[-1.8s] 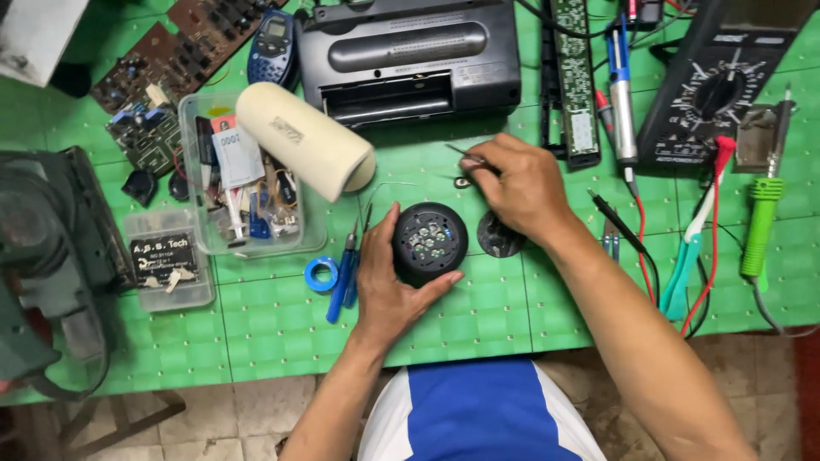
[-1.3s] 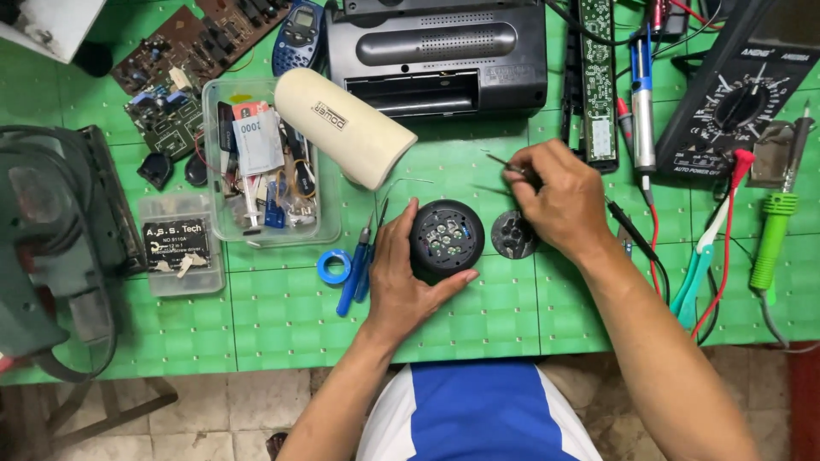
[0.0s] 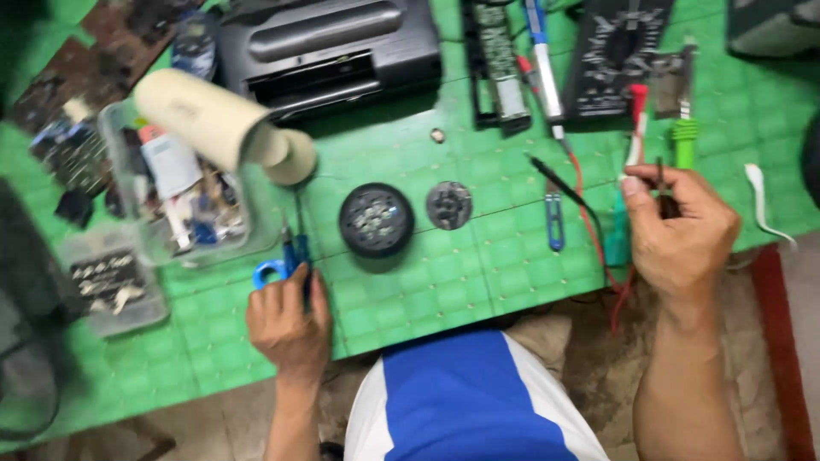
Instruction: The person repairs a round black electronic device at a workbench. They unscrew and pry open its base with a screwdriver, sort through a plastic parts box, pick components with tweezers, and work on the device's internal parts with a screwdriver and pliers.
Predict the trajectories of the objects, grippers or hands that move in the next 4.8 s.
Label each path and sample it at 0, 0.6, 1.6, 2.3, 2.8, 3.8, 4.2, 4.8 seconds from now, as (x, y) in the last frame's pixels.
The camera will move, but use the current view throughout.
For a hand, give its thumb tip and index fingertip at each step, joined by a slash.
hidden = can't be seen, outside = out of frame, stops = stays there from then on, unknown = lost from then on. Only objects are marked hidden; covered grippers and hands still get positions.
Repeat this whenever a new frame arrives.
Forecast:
thin precision screwdriver: (662, 190) (542, 244) hidden (554, 228) (562, 230) (560, 235) (551, 265) (439, 316)
small hinged parts case with black label: (113, 282) (113, 282) (113, 282) (113, 282) (113, 282) (136, 313) (333, 350) (395, 301)
left hand: (313, 271)/(304, 267) (325, 265)/(306, 264) (218, 292)/(212, 289) (185, 203)/(180, 215) (150, 187)/(152, 203) (177, 326)/(100, 325) (358, 374)/(304, 348) (404, 331)/(374, 296)
right hand: (630, 181)/(632, 170) (543, 241)/(552, 229) (543, 204)/(561, 184) (543, 214)/(549, 200) (550, 214)/(555, 198) (556, 213)/(557, 200) (536, 246)/(532, 243) (415, 327)/(423, 338)

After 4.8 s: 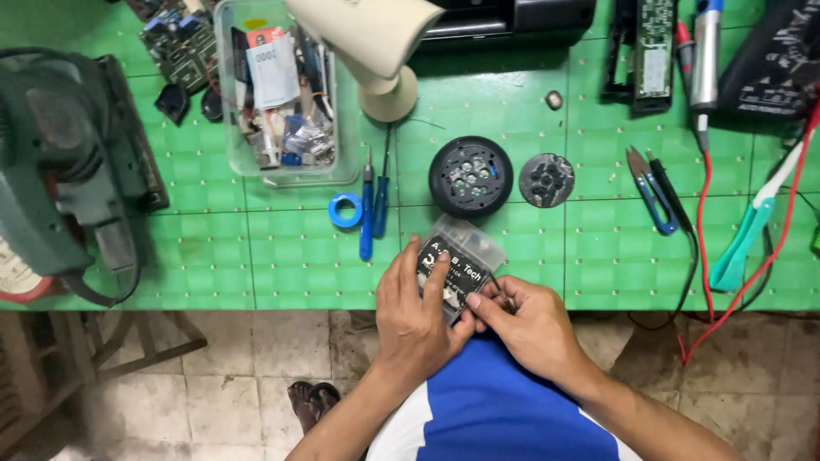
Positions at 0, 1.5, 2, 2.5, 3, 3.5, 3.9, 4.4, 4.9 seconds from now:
thin precision screwdriver: (501, 293) (500, 282) (496, 286) (513, 292) (521, 280) (492, 249) (483, 245) (474, 273) (466, 294)
small hinged parts case with black label: (457, 268) (402, 271) (404, 268) (409, 265) (406, 260) stops
left hand: (466, 300)/(445, 258) (349, 299)/(364, 262) (356, 301)/(368, 262) (352, 298)/(360, 260) (341, 297)/(356, 263) (342, 296)/(358, 259) stops
right hand: (473, 299)/(480, 312) (485, 287)/(467, 272) (485, 292)/(468, 276) (502, 304)/(489, 284) (519, 287)/(516, 264) (511, 255)/(504, 248) (503, 252)/(494, 243) (494, 269)/(485, 269) (487, 294)/(472, 292)

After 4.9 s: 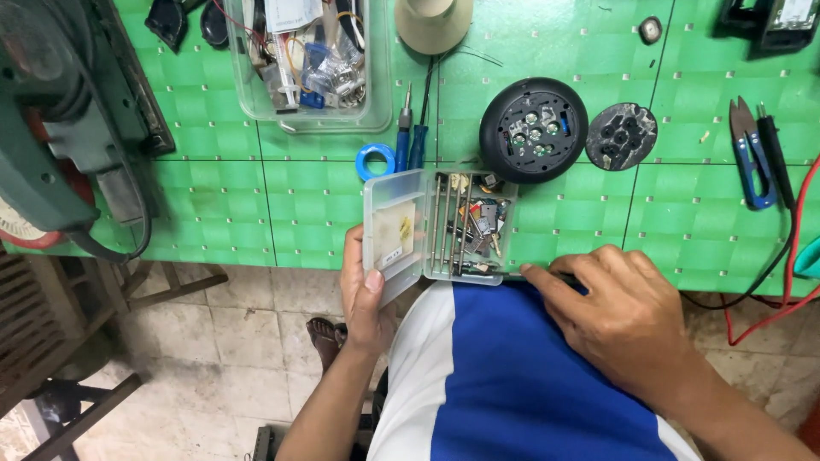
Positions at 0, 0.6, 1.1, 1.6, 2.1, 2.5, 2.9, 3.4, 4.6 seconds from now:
thin precision screwdriver: (519, 274) (526, 255) (525, 238) (518, 230) (528, 209) (513, 200) (521, 211) (567, 231) (616, 227)
small hinged parts case with black label: (448, 227) (449, 226) (450, 228) (450, 226) (451, 226) (452, 227) (449, 228) (449, 237) (291, 199)
left hand: (380, 275)/(388, 222) (379, 273)/(389, 221) (380, 275)/(390, 221) (381, 275)/(391, 222) (383, 273)/(393, 221) (384, 275)/(393, 222) (387, 281)/(392, 228) (478, 274)/(427, 229) (337, 211)/(280, 194)
right hand: (545, 276)/(527, 273) (549, 258)/(537, 248) (545, 249)/(536, 238) (538, 243)/(532, 227) (555, 229)/(543, 210) (545, 221)/(526, 200) (553, 227)/(542, 210) (581, 235)/(575, 220) (623, 236)/(631, 222)

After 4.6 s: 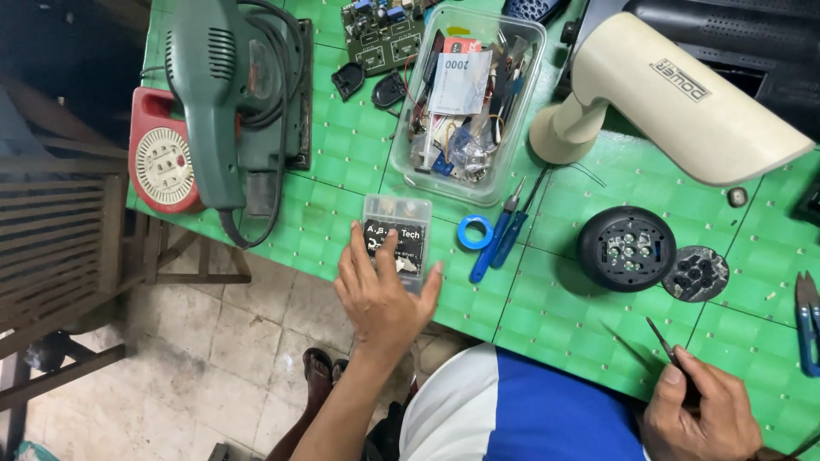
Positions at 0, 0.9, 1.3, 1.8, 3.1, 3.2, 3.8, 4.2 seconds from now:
thin precision screwdriver: (669, 351) (706, 389) (699, 406) (598, 354) (718, 407) (718, 409) (719, 404) (718, 401)
clear plastic tub of parts: (466, 105) (468, 101) (444, 97) (435, 222) stops
folded 2000 banknote: (460, 82) (460, 82) (437, 74) (422, 207) (418, 207) (418, 207) (418, 207) (429, 192)
left hand: (429, 262)/(390, 235) (408, 111)/(397, 120) (381, 115)/(379, 122) (370, 233)/(369, 238) (449, 274)/(417, 263) (434, 258)/(413, 264) (462, 230)/(428, 178) (436, 219)/(425, 176)
right hand: (675, 361)/(683, 350) (705, 390)/(711, 382) (680, 387)/(688, 377) (581, 338)/(578, 326) (698, 377)/(693, 371) stops

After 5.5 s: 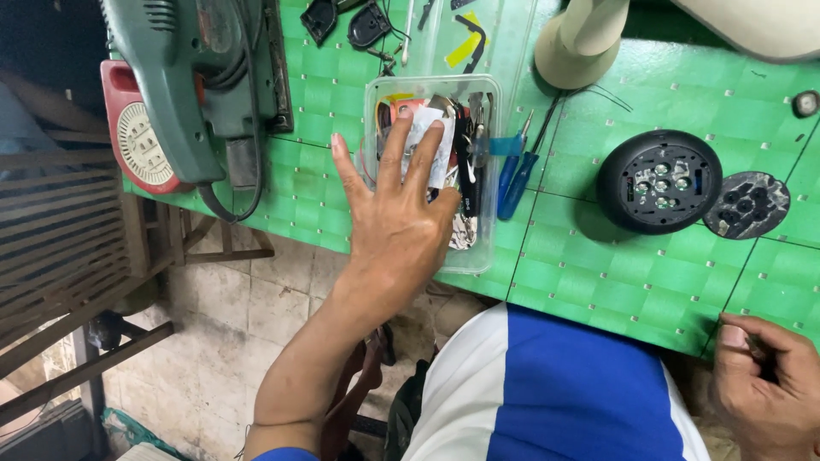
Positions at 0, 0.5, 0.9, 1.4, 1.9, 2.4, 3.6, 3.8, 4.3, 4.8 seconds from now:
thin precision screwdriver: (758, 350) (765, 346) (765, 347) (765, 349) (552, 263) (483, 212) (472, 203) (472, 201) (505, 215) (552, 257)
folded 2000 banknote: (428, 143) (440, 136) (432, 133) (439, 137) (436, 130) (427, 126) (428, 122) (427, 124) (431, 132) (434, 135)
left hand: (440, 190)/(436, 218) (450, 198)/(442, 212) (442, 199)/(434, 209) (437, 199)/(433, 203) (444, 193)/(446, 171) (423, 180)/(436, 164) (415, 192)/(423, 179) (418, 194)/(422, 184) (415, 204)/(429, 198) (423, 202)/(430, 201)
right hand: (732, 328)/(726, 318) (739, 325)/(741, 313) (740, 324)/(740, 313) (735, 324)/(741, 309) (563, 275)/(562, 262) (509, 215)/(509, 222) (497, 205)/(509, 216) (495, 202)/(504, 208) (529, 219)/(534, 221) (578, 264)/(585, 264)

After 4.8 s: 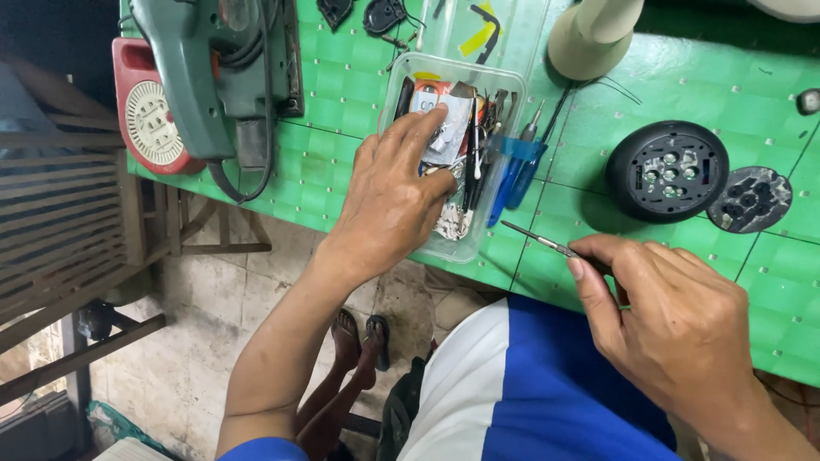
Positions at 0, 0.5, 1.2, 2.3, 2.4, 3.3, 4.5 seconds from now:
thin precision screwdriver: (553, 246) (583, 267) (606, 276) (592, 299) (592, 301) (597, 305) (586, 304)
clear plastic tub of parts: (448, 154) (448, 154) (448, 154) (435, 122) (439, 82) outside (491, 27)
folded 2000 banknote: (442, 125) (444, 124) (435, 124) (426, 80) (430, 40) hidden outside
left hand: (428, 192)/(435, 191) (434, 193)/(434, 192) (433, 193)/(425, 197) (368, 124)/(365, 120) (370, 89)/(365, 86) outside (402, 25)/(400, 17)
right hand: (579, 253)/(585, 254) (610, 277)/(611, 273) (635, 289)/(635, 281) (611, 317)/(609, 301) (614, 321)/(611, 304) (618, 324)/(619, 309) (612, 311)/(609, 300)

